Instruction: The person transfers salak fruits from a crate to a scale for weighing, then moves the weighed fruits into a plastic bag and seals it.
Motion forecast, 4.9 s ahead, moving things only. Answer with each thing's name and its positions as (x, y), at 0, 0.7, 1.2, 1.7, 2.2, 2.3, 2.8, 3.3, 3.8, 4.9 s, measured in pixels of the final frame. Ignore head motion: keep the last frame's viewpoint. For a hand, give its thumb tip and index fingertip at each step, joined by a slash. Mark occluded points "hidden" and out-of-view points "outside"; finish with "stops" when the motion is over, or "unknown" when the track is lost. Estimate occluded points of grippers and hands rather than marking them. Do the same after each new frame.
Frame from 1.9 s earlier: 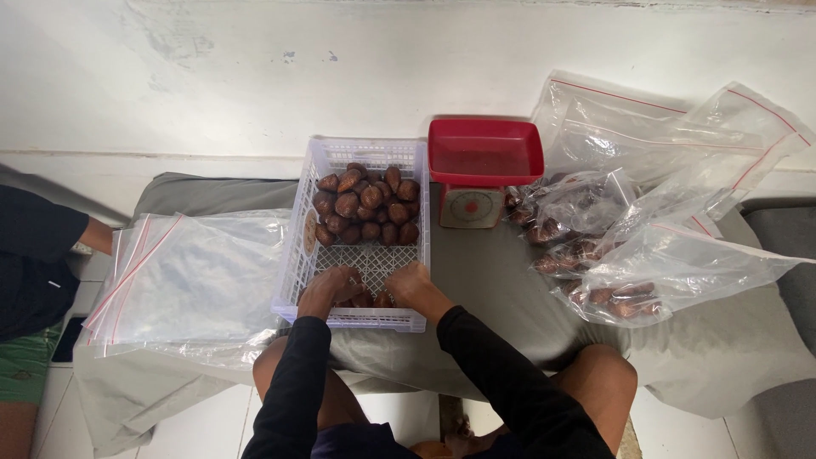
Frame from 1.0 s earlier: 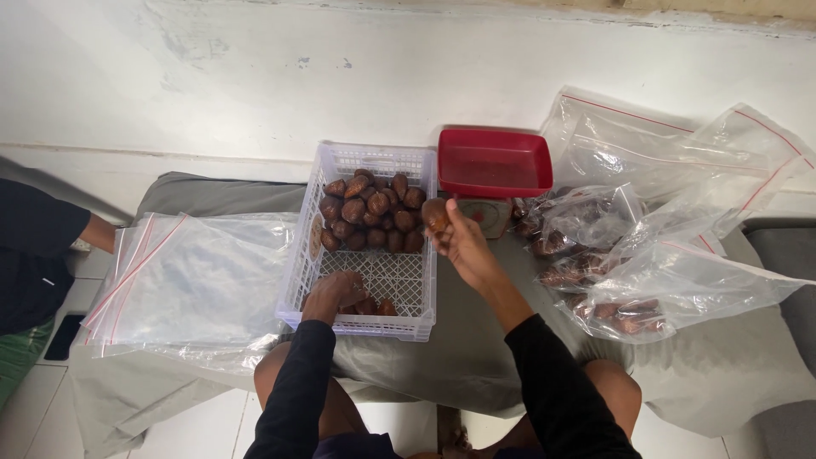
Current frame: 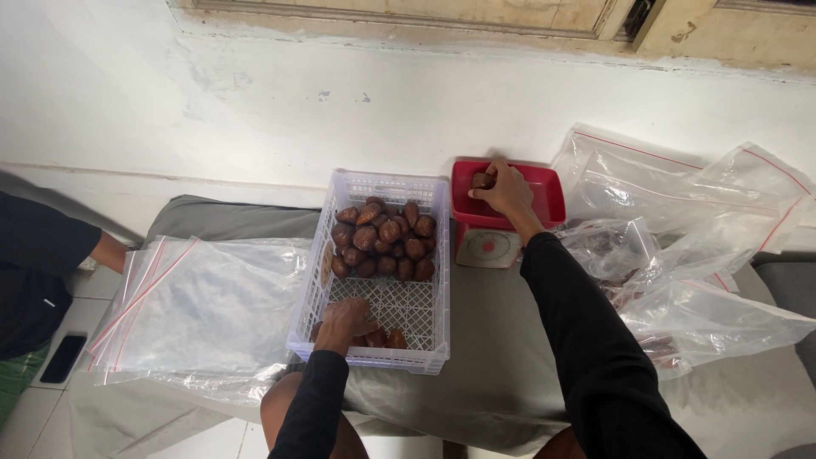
brown salak fruit: (396, 339) (396, 339) (396, 339) (397, 339) (398, 338) (399, 334) (445, 263) (519, 193) (502, 187) (503, 190)
brown salak fruit: (377, 338) (377, 338) (377, 338) hidden hidden hidden (375, 333) (376, 334) (378, 333) (384, 303)
left hand: (381, 324)/(367, 316) (377, 326)/(366, 317) (381, 325)/(370, 316) (379, 335)/(372, 316) (379, 341)/(370, 318) (380, 343)/(370, 322) (377, 339)/(374, 317) (381, 344)/(376, 319) (381, 342)/(376, 321) (393, 309)/(382, 296)
right hand: (470, 195)/(488, 174) (461, 190)/(483, 178) (447, 189)/(454, 180) (389, 355)/(389, 332) (383, 351)/(396, 329) (380, 343)/(396, 321) (463, 259)/(431, 247) (510, 212)/(520, 185) (513, 197)/(502, 178) (395, 311)/(390, 284)

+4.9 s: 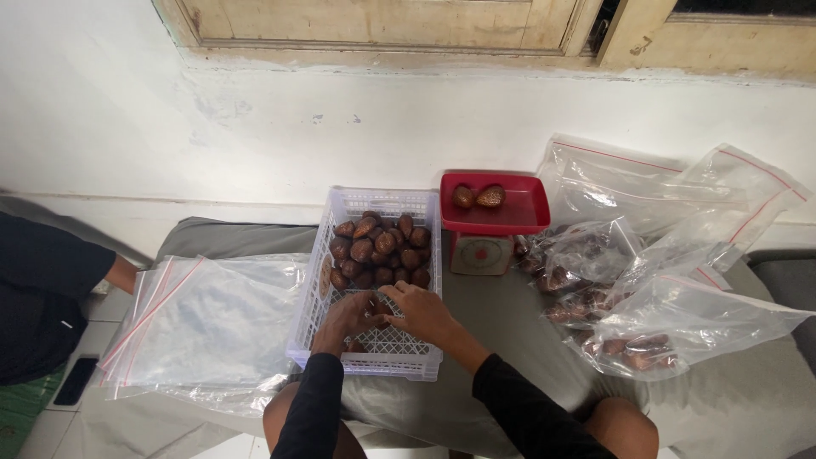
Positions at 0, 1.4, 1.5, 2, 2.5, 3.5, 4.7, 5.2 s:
brown salak fruit: (379, 309) (415, 257) (458, 220) (524, 195) (514, 200) stops
left hand: (389, 315)/(378, 304) (358, 331)/(351, 324) (361, 333)/(352, 322) (359, 326)/(355, 322) (364, 332)/(355, 323) (355, 332)/(357, 335) (350, 322)/(346, 321) (357, 317)/(361, 306)
right hand: (389, 315)/(383, 290) (415, 274)/(423, 246) (455, 237)/(465, 211) (524, 210)/(531, 188) (530, 204)/(526, 195) (385, 305)/(388, 302) (391, 317)/(395, 310) (390, 318)/(395, 308)

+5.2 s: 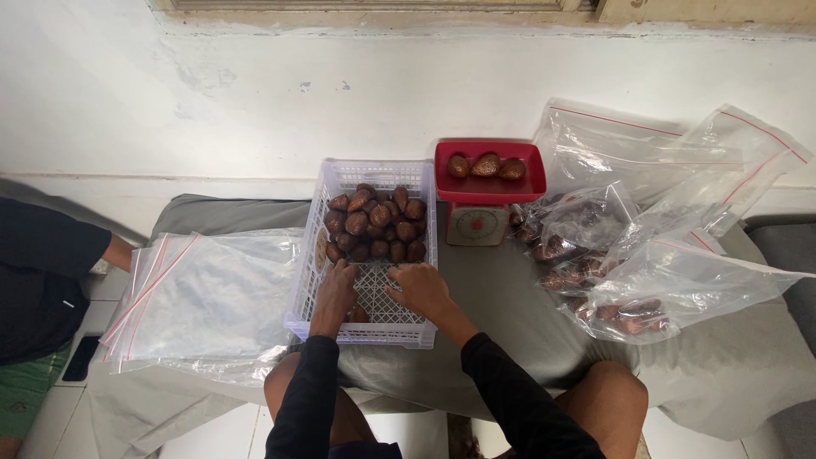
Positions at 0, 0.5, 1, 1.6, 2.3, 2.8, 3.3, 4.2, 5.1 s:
brown salak fruit: hidden (374, 278) (392, 253) (467, 169) (457, 178) stops
brown salak fruit: (358, 315) (358, 315) (358, 315) (358, 315) (362, 311) (373, 279) (383, 268) (491, 180) (486, 181)
brown salak fruit: hidden (338, 315) (338, 315) hidden hidden hidden hidden hidden (371, 263)
left hand: (355, 289)/(359, 279) (378, 263)/(383, 258) (359, 264)/(359, 260) (356, 301)/(354, 302) (363, 305)/(361, 307) (382, 283)/(371, 271) (383, 260)/(373, 259) (346, 301)/(344, 302) (380, 258)/(370, 254)
right hand: (388, 289)/(392, 279) (376, 297)/(386, 274) (387, 266)/(395, 245) (466, 179)/(478, 165) (460, 184)/(469, 177) (421, 208)/(423, 200) (383, 279)/(385, 255) (494, 187)/(501, 174) (404, 256)/(399, 233)

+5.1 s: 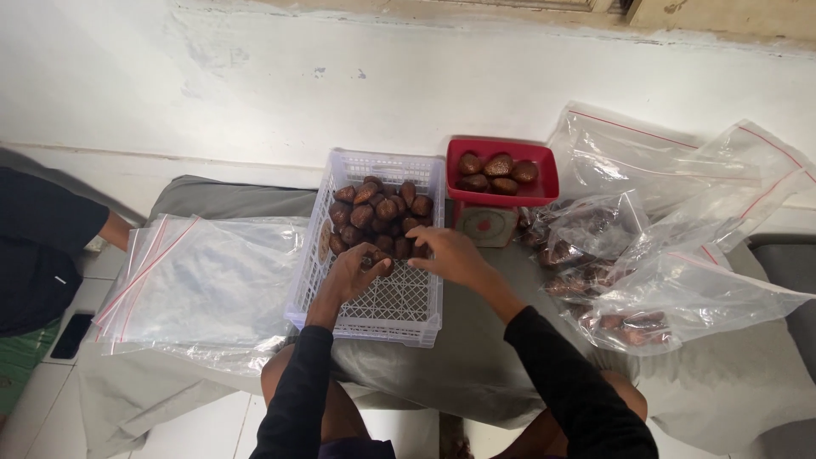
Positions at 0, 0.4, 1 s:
brown salak fruit: (381, 265) (393, 265) (531, 167)
left hand: (389, 260)/(378, 255) (389, 258)/(381, 256) (380, 271)/(369, 277)
right hand: (414, 260)/(410, 236) (387, 279)/(393, 256) (530, 183)/(530, 158)

